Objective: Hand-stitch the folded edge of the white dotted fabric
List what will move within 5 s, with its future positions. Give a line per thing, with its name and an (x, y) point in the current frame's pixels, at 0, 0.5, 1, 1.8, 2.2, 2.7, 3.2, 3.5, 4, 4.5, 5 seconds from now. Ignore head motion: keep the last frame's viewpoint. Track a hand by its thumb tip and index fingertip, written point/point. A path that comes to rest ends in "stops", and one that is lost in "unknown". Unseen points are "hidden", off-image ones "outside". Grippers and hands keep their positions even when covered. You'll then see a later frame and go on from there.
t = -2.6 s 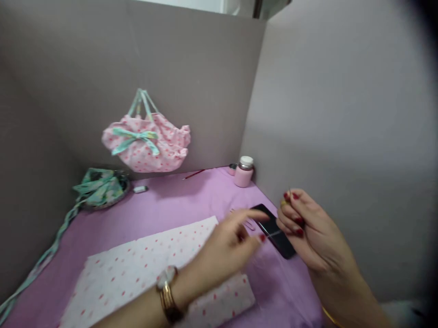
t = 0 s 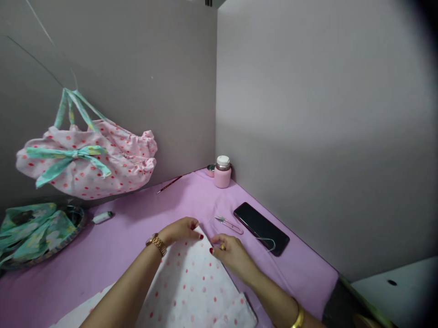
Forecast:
white dotted fabric: (185, 296) (181, 292) outside outside outside outside outside outside outside outside outside
sewing needle with white thread: (211, 246) (209, 250) (202, 291) (203, 295) (201, 296) (200, 293) (201, 294) (205, 289) (206, 279) (312, 251) (197, 295)
left hand: (204, 236)/(200, 237) (206, 241)/(195, 254) (193, 290)/(195, 302) (201, 299)/(200, 296) (199, 296)/(201, 302) (190, 292)/(189, 305) (197, 292)/(202, 296) (195, 293)/(199, 299) (196, 294)/(199, 302) (195, 295)/(196, 307) (193, 294)/(195, 304)
right hand: (213, 250)/(209, 244) (208, 255)/(210, 259) (207, 297)/(205, 295) (203, 298)/(201, 305) (203, 296)/(201, 305) (204, 297)/(202, 304) (202, 295)/(201, 301) (206, 285)/(209, 292) (206, 279)/(210, 284) (308, 237)/(305, 228) (202, 300)/(199, 302)

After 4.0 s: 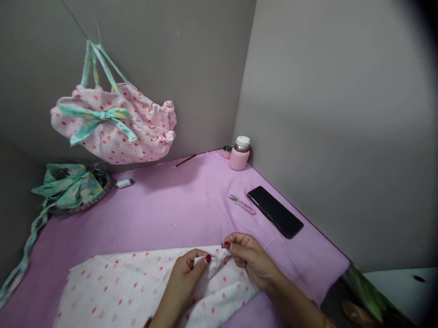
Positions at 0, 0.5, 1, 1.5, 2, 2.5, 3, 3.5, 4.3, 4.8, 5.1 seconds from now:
sewing needle with white thread: (222, 245) (355, 231) (211, 256) (212, 255) (209, 247) (210, 250) stops
left hand: (210, 256)/(212, 262) (209, 256)/(210, 266) (208, 255)/(209, 263) (209, 256)/(213, 261) (204, 249)/(208, 254) (203, 249)/(207, 249) (203, 248)/(208, 250) (205, 248)/(210, 252) (205, 251)/(206, 262) (204, 250)/(207, 256) (204, 250)/(208, 257)
right hand: (222, 245)/(225, 250) (352, 217)/(350, 207) (215, 261)/(213, 262) (213, 258)/(214, 262) (215, 247)/(214, 256) (217, 250)/(213, 257) (218, 250)/(208, 254) (218, 252)/(204, 253) (217, 255)/(209, 262) (215, 252)/(207, 257) (214, 251)/(209, 258)

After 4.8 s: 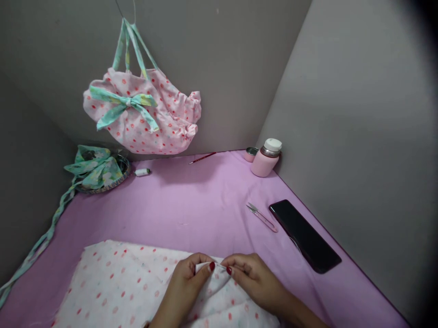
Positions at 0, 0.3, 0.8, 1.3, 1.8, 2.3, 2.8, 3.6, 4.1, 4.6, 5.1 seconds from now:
right hand: (226, 268)/(217, 271) (226, 268)/(218, 273) (225, 269)/(222, 275) (225, 273)/(224, 277) (223, 273)/(225, 279) (224, 270)/(222, 276) (225, 272)/(220, 276) (223, 270)/(220, 278) (223, 268)/(217, 275) (224, 267)/(217, 272) (223, 267)/(222, 275)

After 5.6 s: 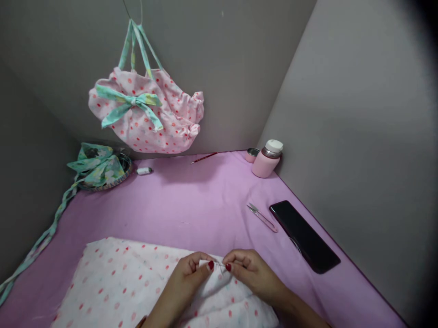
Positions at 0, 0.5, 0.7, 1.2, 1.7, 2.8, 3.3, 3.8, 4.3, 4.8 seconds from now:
left hand: (215, 262)/(217, 268) (214, 263)/(219, 263) (215, 263)/(220, 266) (213, 261)/(214, 267) (210, 263)/(214, 270) (214, 259)/(215, 266) (216, 263)/(218, 270) (216, 261)/(217, 269) (213, 259)/(211, 267) (210, 260)/(208, 270)

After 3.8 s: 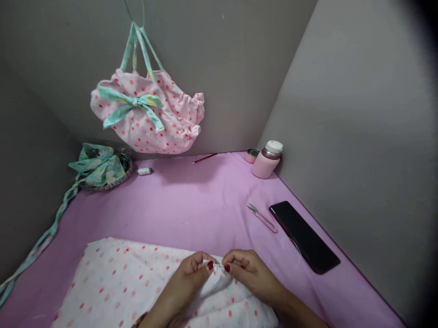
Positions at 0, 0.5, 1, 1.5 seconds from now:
left hand: (216, 261)/(217, 269) (213, 259)/(211, 267) (211, 260)/(209, 270) (211, 258)/(208, 270)

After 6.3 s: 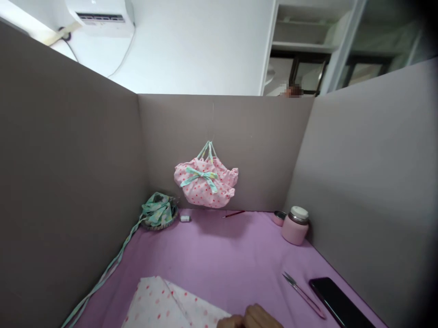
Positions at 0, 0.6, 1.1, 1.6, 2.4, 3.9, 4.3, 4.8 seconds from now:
white dotted fabric: hidden (179, 311) (192, 322) outside outside stops
sewing needle with white thread: hidden hidden hidden (332, 236) (250, 295) (296, 245) (306, 245) (270, 322)

